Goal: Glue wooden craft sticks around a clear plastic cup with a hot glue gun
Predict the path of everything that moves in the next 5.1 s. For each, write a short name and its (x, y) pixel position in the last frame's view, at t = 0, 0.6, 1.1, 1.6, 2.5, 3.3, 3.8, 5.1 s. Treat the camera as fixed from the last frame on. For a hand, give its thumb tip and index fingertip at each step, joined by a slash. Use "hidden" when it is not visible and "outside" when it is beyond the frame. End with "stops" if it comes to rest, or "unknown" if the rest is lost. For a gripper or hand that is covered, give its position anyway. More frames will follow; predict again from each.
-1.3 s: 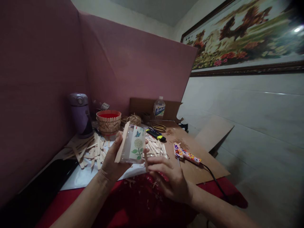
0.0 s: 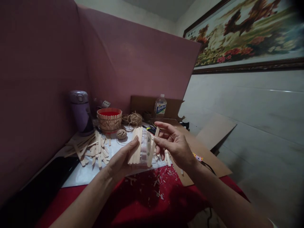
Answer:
clear plastic cup with craft sticks: (141, 146) (141, 147) (141, 148) (143, 148) (145, 151) (139, 144) (138, 144) (143, 148)
wooden craft stick: (153, 147) (148, 147) (147, 148) (148, 149) (151, 152) (143, 143) (143, 143) (148, 148)
left hand: (140, 139)/(147, 140) (140, 139)/(147, 141) (141, 141)/(146, 142) (144, 144)/(148, 140) (151, 151)/(152, 143) (143, 141)/(143, 139) (145, 142)/(142, 139) (147, 141)/(145, 132)
right hand: (155, 138)/(156, 123) (150, 135)/(151, 127) (149, 136)/(150, 128) (148, 137)/(149, 128) (150, 134)/(151, 132) (152, 158)/(144, 146) (149, 160)/(142, 146) (155, 153)/(148, 141)

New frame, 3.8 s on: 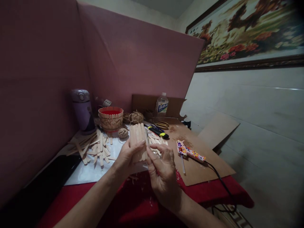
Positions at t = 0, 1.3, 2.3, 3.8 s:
clear plastic cup with craft sticks: (140, 143) (144, 147) stops
wooden craft stick: (145, 142) (150, 148) stops
left hand: (147, 141)/(144, 138) (149, 141)/(147, 131) (147, 142)/(150, 137) (148, 141)/(151, 139)
right hand: (151, 159)/(144, 145) (157, 153)/(150, 140) (154, 161)/(149, 144) (156, 162)/(151, 147)

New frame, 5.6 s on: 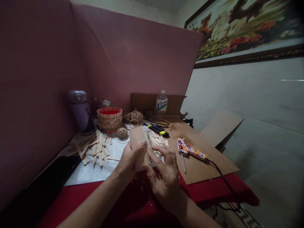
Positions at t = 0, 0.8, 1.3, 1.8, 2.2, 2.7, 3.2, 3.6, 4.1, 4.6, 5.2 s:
clear plastic cup with craft sticks: (141, 148) (142, 148) (142, 147) (141, 149) (145, 150) (145, 152) (146, 152) (142, 148) (131, 143) (132, 144) (133, 147)
wooden craft stick: (144, 146) (146, 147) (145, 145) (143, 146) (148, 149) (148, 151) (149, 152) (148, 147) hidden hidden hidden
left hand: (147, 141)/(145, 137) (149, 142)/(148, 137) (146, 140)/(147, 142) (146, 141)/(147, 142) (150, 147)/(150, 143) (152, 147)/(154, 141) (153, 147)/(154, 139) (150, 145)/(145, 135) (140, 146)/(128, 132) (138, 138)/(125, 128) (139, 152)/(136, 136)
right hand: (149, 164)/(148, 149) (150, 164)/(148, 151) (148, 168)/(148, 151) (153, 166)/(151, 153) (155, 164)/(151, 160) (153, 165)/(151, 163) (149, 168)/(153, 155) (149, 165)/(154, 144) (154, 157)/(155, 150) (154, 157)/(155, 151) (154, 158)/(153, 153)

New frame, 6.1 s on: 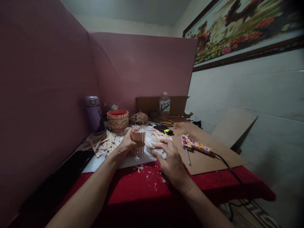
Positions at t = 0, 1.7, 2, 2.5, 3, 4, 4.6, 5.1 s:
clear plastic cup with craft sticks: (139, 140) hidden (140, 139) (140, 138) (137, 136) (146, 143) (145, 142) (141, 142)
right hand: (155, 152)/(153, 148) (154, 153)/(152, 148) (154, 153)/(153, 149) (154, 154)/(153, 149) (155, 152)/(153, 146) (153, 155)/(146, 144) (153, 154)/(153, 138) (150, 159)/(148, 139)

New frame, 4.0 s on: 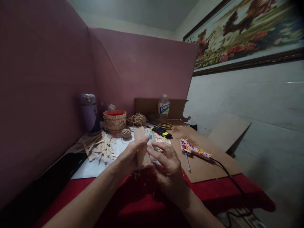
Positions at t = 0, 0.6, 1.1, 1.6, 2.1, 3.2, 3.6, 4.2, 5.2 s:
clear plastic cup with craft sticks: (145, 147) (144, 146) (140, 146) (140, 146) (145, 154) (154, 154) (154, 155) (149, 151) (135, 144)
left hand: (149, 137)/(150, 142) (139, 131)/(153, 140) (137, 130)/(149, 136) (137, 131)/(149, 136) (145, 134)/(154, 145) (153, 148)/(153, 150) (153, 149)/(150, 151) (147, 135)/(154, 142) (140, 148)/(136, 136)
right hand: (152, 160)/(146, 149) (152, 159)/(153, 142) (149, 164)/(148, 143) (148, 165)/(149, 143) (153, 160)/(149, 142) (151, 159)/(163, 135) (152, 161)/(161, 138) (161, 160)/(150, 151) (167, 149)/(165, 143)

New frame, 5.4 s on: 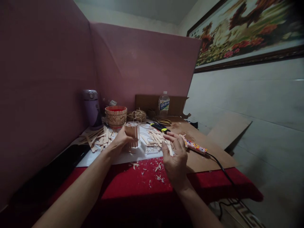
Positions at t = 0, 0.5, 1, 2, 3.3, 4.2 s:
wooden craft stick: hidden hidden (150, 130) (157, 129) (154, 139) (153, 142)
left hand: (137, 140)/(134, 131) (136, 137)/(129, 127) (135, 133)/(126, 126) (149, 135)/(147, 139) (147, 130)/(149, 138) (152, 134)/(152, 140)
right hand: (166, 142)/(163, 137) (145, 138)/(146, 137) (149, 132)/(149, 130) (157, 130)/(159, 134) (156, 138)/(156, 144) (155, 145)/(158, 146)

